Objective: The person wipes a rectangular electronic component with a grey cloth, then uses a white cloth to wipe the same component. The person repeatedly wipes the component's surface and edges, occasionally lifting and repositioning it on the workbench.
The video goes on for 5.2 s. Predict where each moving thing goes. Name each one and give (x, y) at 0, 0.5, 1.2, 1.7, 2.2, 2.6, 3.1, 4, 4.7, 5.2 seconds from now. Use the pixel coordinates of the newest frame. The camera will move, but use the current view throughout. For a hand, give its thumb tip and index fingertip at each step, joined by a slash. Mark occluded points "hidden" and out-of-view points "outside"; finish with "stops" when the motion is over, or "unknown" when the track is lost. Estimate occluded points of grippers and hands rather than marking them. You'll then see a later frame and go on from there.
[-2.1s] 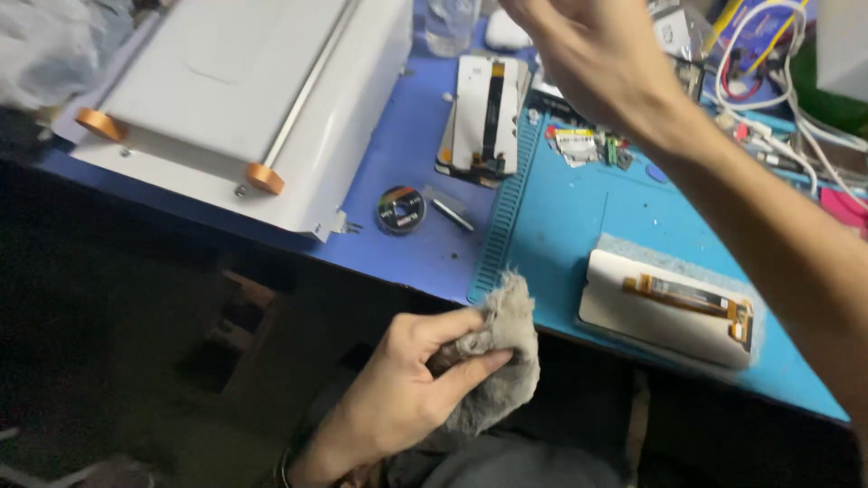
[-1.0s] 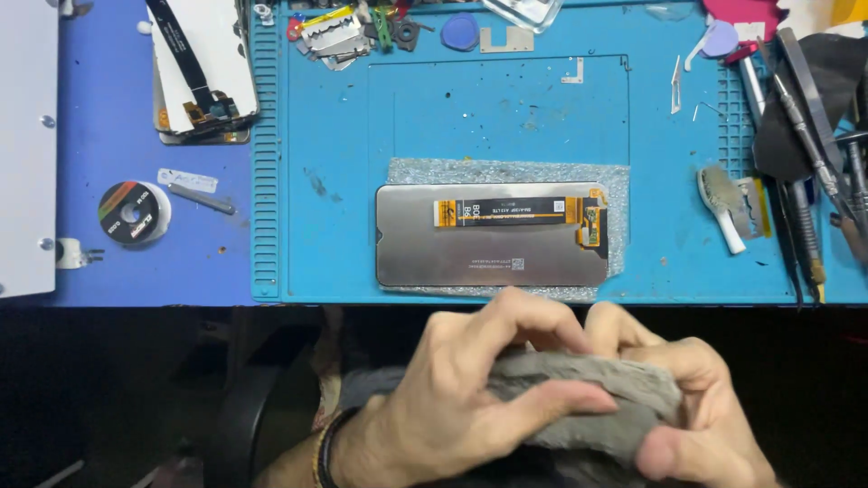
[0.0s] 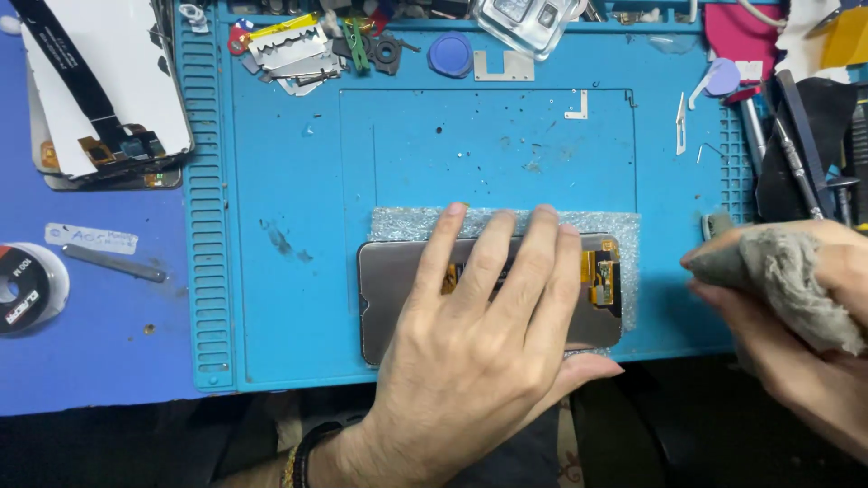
grey cloth: (784, 278) (710, 298) (674, 313) (667, 304) (635, 289) (634, 280) (630, 281) (600, 276) (650, 281) (638, 279)
left hand: (636, 366)/(567, 235) (628, 358)/(592, 257) (576, 332)/(597, 329) (575, 314)/(597, 316) (574, 321)/(594, 319) (567, 320)/(590, 315) (566, 324)/(587, 318) (551, 328)/(584, 314) (558, 319)/(581, 319) (565, 325)/(584, 321)
right hand: (700, 277)/(698, 264) (715, 303)/(668, 248) (700, 340)/(671, 269) (693, 338)/(661, 267) (673, 330)/(653, 293) (674, 323)/(658, 282) (663, 322)/(647, 280) (638, 307)/(616, 273) (651, 284)/(622, 257) (647, 286)/(619, 256)

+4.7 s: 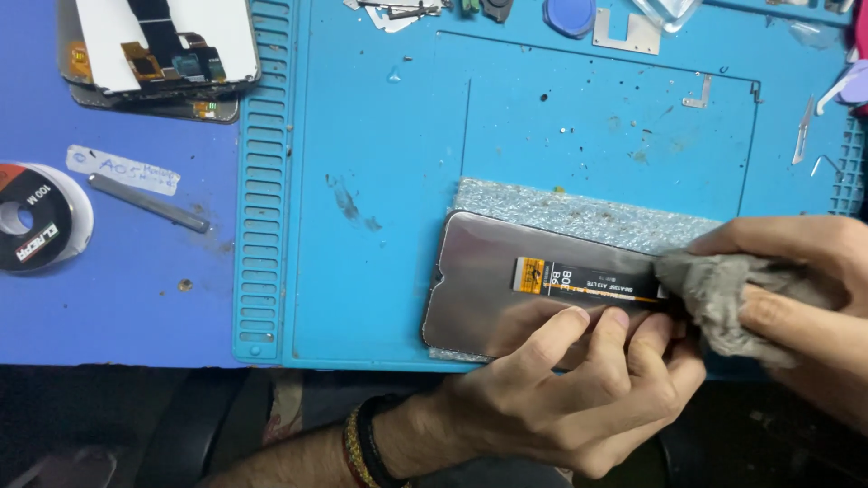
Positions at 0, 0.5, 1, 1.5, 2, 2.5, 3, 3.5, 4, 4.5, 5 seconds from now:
grey cloth: (722, 298) (706, 294) (700, 302) (707, 301) (704, 300) (693, 299) (710, 301) (714, 303) (709, 300) (712, 302) (693, 291)
left hand: (660, 336)/(675, 337) (665, 344)/(678, 340) (666, 357)/(682, 340) (649, 336)/(680, 340) (664, 341)/(680, 341) (671, 353)/(681, 341) (685, 386)/(701, 345) (693, 366)/(706, 361) (690, 362)/(686, 340) (686, 364)/(681, 348) (674, 375)/(682, 342)
right hand: (728, 303)/(687, 268) (721, 304)/(682, 267) (725, 320)/(692, 268) (741, 321)/(706, 261) (740, 316)/(704, 264) (724, 315)/(686, 265) (742, 319)/(706, 256) (728, 315)/(698, 261) (730, 319)/(694, 254) (746, 335)/(722, 277) (721, 322)/(699, 273)

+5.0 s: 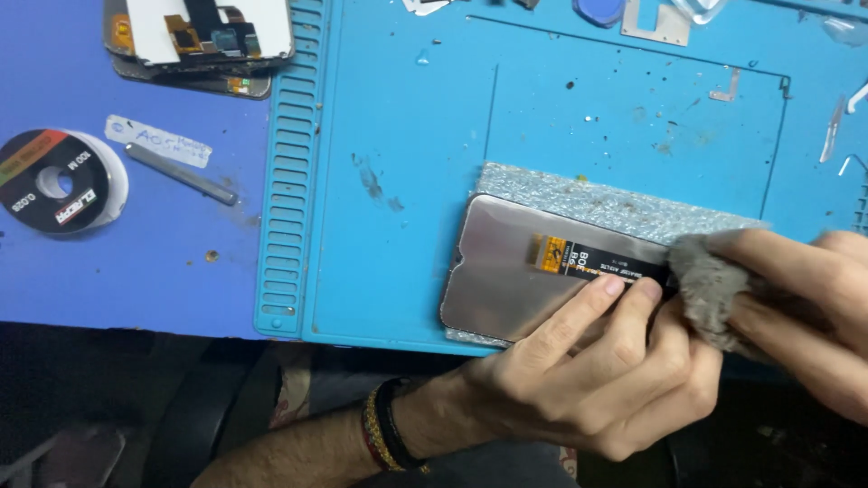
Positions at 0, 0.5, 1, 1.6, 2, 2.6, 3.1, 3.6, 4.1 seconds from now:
grey cloth: (709, 287) (708, 294) (672, 290) (661, 280) (689, 288) (651, 276) (661, 285) (644, 286) (659, 284)
left hand: (691, 357)/(699, 328) (681, 341)/(689, 326) (675, 351)/(676, 334) (671, 356)/(668, 338) (660, 344)/(669, 339) (672, 353)/(674, 335) (675, 354)/(675, 336) (683, 361)/(670, 337) (694, 355)/(690, 326)
right hand: (737, 319)/(716, 269) (730, 319)/(696, 251) (718, 312)/(697, 273) (709, 315)/(665, 259) (724, 319)/(691, 257) (704, 314)/(672, 280) (708, 318)/(689, 284) (700, 326)/(673, 295) (730, 333)/(692, 290)

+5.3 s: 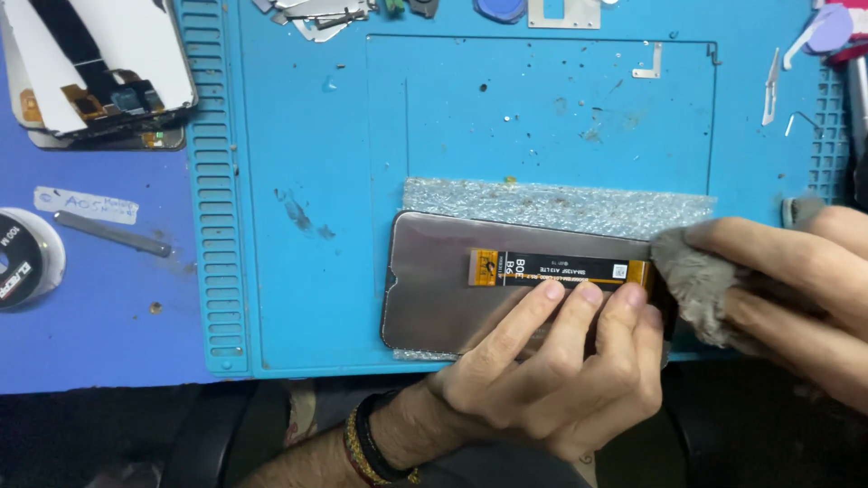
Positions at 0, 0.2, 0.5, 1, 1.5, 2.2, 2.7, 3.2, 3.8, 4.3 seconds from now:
grey cloth: (697, 282) (670, 278) (688, 276) (677, 280) (681, 282) (683, 285) (812, 301) (791, 291) (742, 308) (660, 276)
left hand: (648, 318)/(649, 314) (644, 326)/(646, 314) (641, 314)/(646, 312) (648, 320)/(646, 316) (651, 319)/(652, 310) (651, 327)/(651, 318) (659, 327)/(654, 318) (660, 328)/(652, 317) (653, 324)/(649, 316) (637, 340)/(645, 323)
right hand: (718, 323)/(720, 286) (715, 317)/(690, 273) (721, 316)/(707, 276) (724, 309)/(703, 258) (719, 307)/(728, 278) (730, 319)/(711, 279) (759, 311)/(730, 254) (796, 335)/(753, 290) (761, 327)/(727, 269) (712, 323)/(689, 290)

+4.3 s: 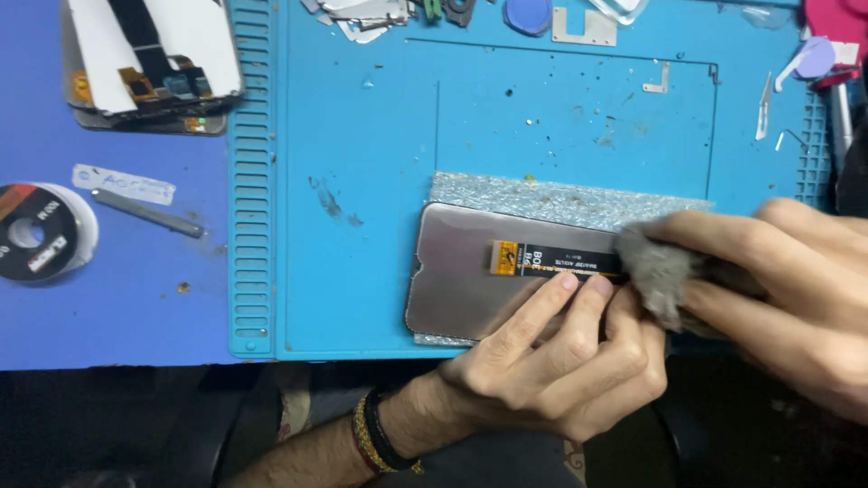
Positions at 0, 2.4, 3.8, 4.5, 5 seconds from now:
grey cloth: (659, 271) hidden outside stops
small white cloth: hidden hidden outside (414, 458) outside
left hand: (644, 323)/(649, 310) (701, 447)/(715, 424) (567, 463)/(599, 452) (414, 457)/(415, 449) outside/(117, 449)

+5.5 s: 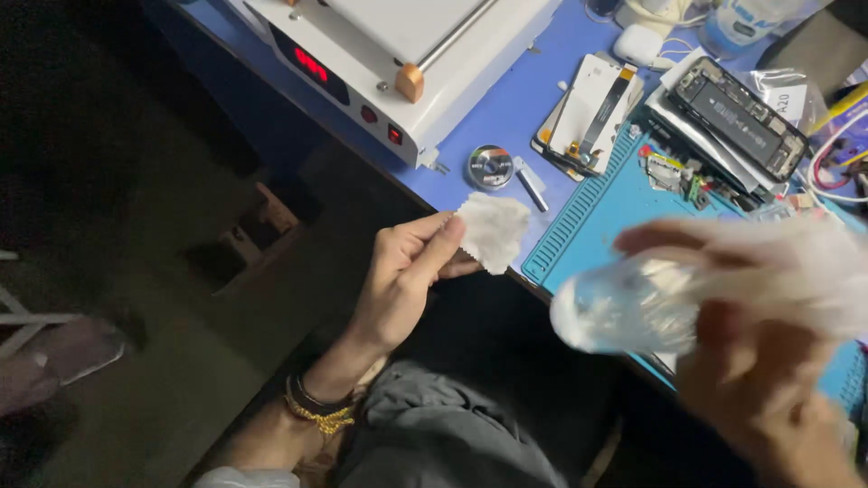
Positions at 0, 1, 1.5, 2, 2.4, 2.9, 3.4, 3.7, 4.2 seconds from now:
phone display panel with orange flex cable: (681, 339) (681, 339) (681, 339) (681, 339) (681, 339) (694, 346) (698, 345) (714, 344) (697, 347)
small white cloth: (492, 232) (459, 288) (424, 285) (532, 325) (683, 455) outside outside (839, 469) (793, 454)
clear spray bottle: (678, 298) (644, 29) outside (583, 16) (583, 16) hidden hidden hidden hidden
left hand: (461, 223)/(500, 224) (442, 282)/(450, 275) (412, 281)/(416, 272) (516, 322)/(521, 309) (684, 448)/(696, 446) (744, 436)/(742, 368) (785, 448)/(800, 405) (786, 421)/(796, 411) (751, 429)/(778, 376)

